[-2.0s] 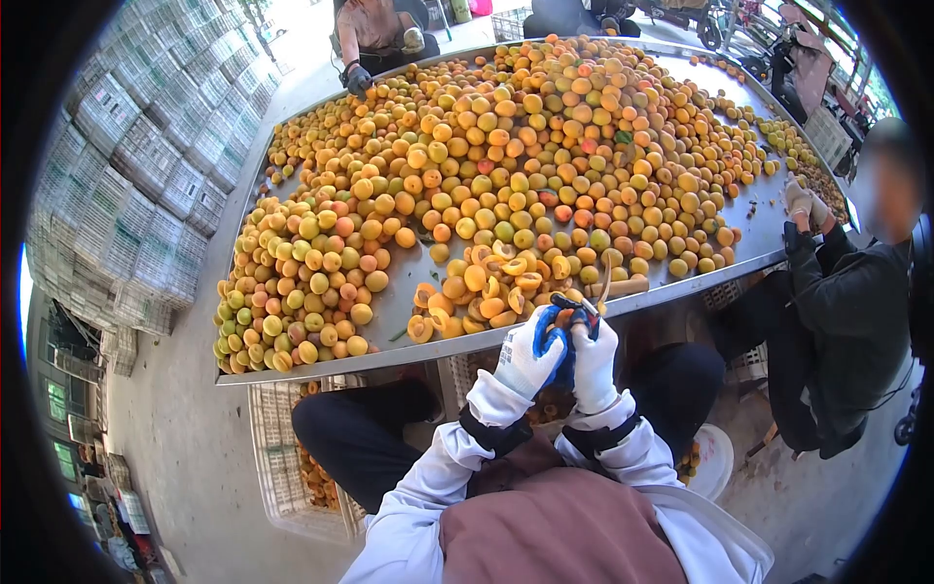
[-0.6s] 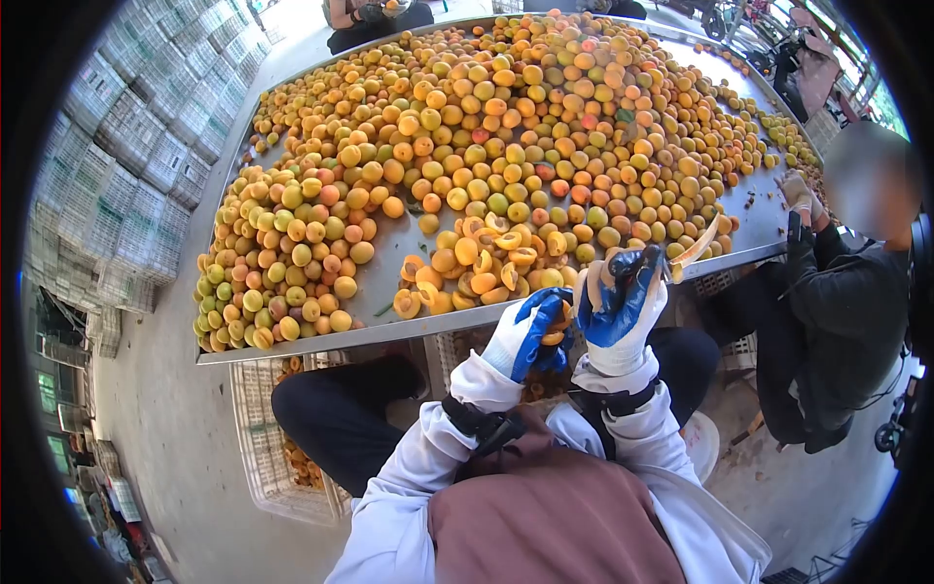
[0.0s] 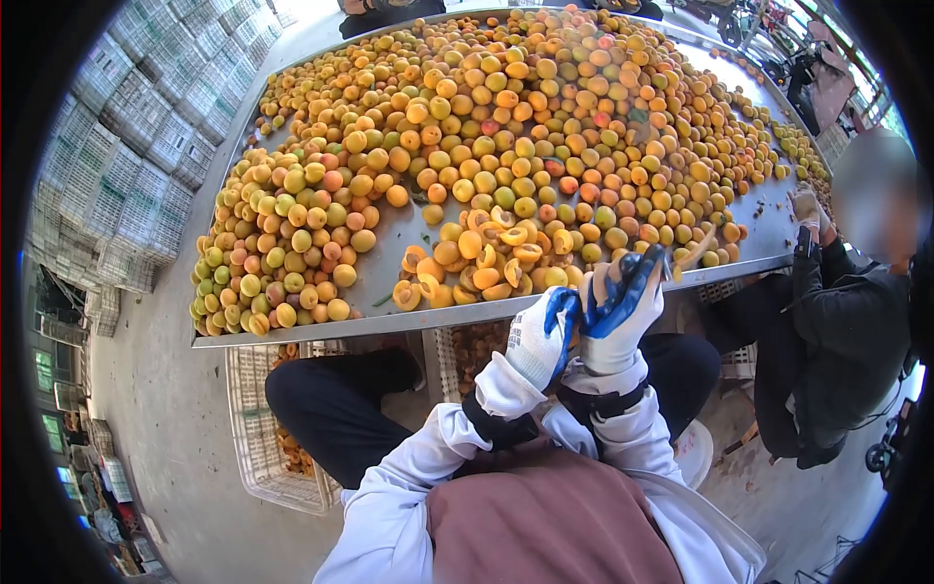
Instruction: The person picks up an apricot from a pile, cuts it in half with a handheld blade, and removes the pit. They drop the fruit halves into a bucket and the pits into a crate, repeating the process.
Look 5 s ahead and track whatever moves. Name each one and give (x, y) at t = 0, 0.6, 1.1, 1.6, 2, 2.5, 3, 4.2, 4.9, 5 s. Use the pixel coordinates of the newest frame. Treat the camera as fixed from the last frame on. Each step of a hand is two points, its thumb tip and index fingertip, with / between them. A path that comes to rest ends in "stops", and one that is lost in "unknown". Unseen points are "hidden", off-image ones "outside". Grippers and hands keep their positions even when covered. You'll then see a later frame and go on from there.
curved knife: (692, 255) (663, 259) (701, 259) (689, 261) (713, 264) (697, 260) (710, 270) (623, 297) (719, 307) (730, 309)
orange apricot: (577, 319) (595, 300) (558, 278) (453, 251) (233, 394) hidden hidden hidden hidden hidden
orange apricot: hidden hidden hidden hidden hidden hidden (571, 138) (548, 265) hidden hidden
left hand: (569, 332)/(577, 306) (594, 307)/(594, 291) (564, 281)/(565, 270) (453, 251)/(450, 245) (236, 365)/(221, 347) (564, 187)/(567, 172) (569, 161)/(563, 139) (550, 267)/(544, 229) (719, 344)/(744, 300) (650, 237)/(659, 214)
right hand: (650, 264)/(625, 269) (646, 242)/(636, 272) (683, 247)/(658, 243) (672, 262)/(642, 259) (690, 275)/(664, 272) (677, 276)/(648, 285) (689, 286)/(665, 292) (599, 322)/(588, 322) (674, 296)/(650, 289) (708, 311)/(683, 296)

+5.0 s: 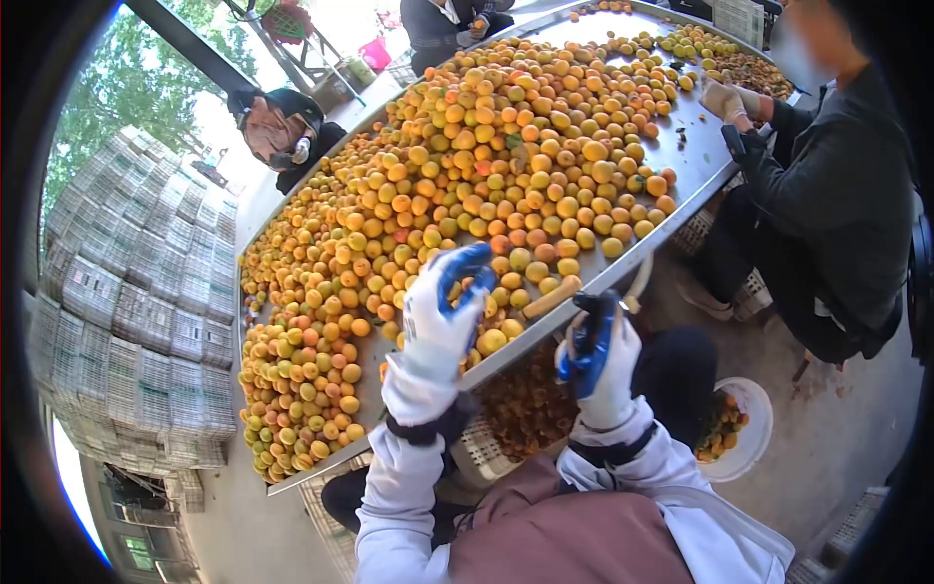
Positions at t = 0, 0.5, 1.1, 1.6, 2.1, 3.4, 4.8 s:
curved knife: (639, 285) (639, 273) (488, 349) (467, 364) (475, 348) (452, 374) (461, 376)
orange apricot: hidden hidden (438, 320) (419, 349) (446, 346) (413, 374) (430, 362)
left hand: (491, 283)/(490, 257) (507, 244)/(491, 230) (427, 333)/(434, 292) (423, 364)/(405, 314) (436, 355)/(441, 322) (422, 386)/(421, 352) (435, 374)/(405, 325)
right hand: (612, 303)/(578, 304) (614, 295)/(582, 305) (491, 381)/(489, 375) (474, 396)/(470, 390) (464, 376)/(464, 369) (449, 401)/(446, 399) (458, 393)/(460, 398)

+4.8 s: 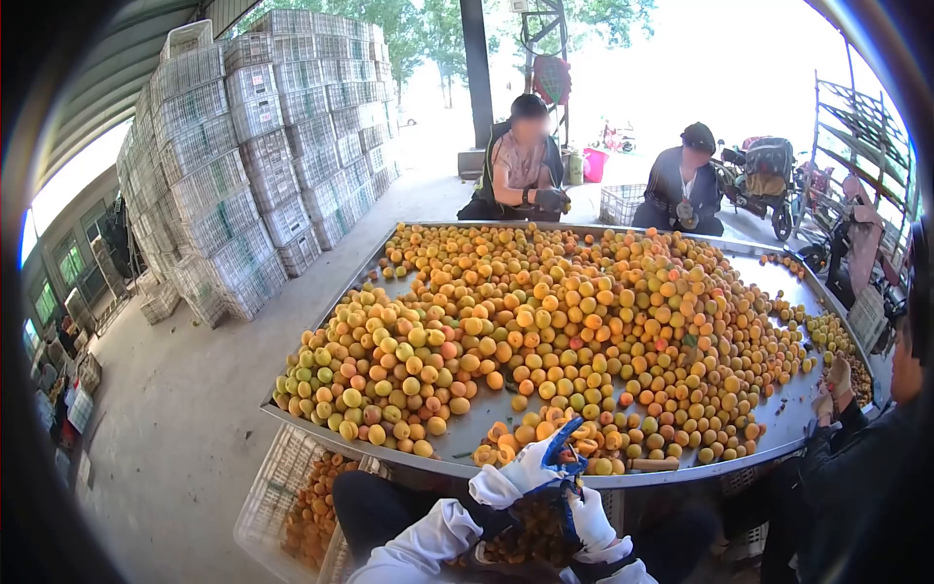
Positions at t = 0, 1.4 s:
left hand: (575, 467)/(576, 419) (590, 456)/(593, 446)

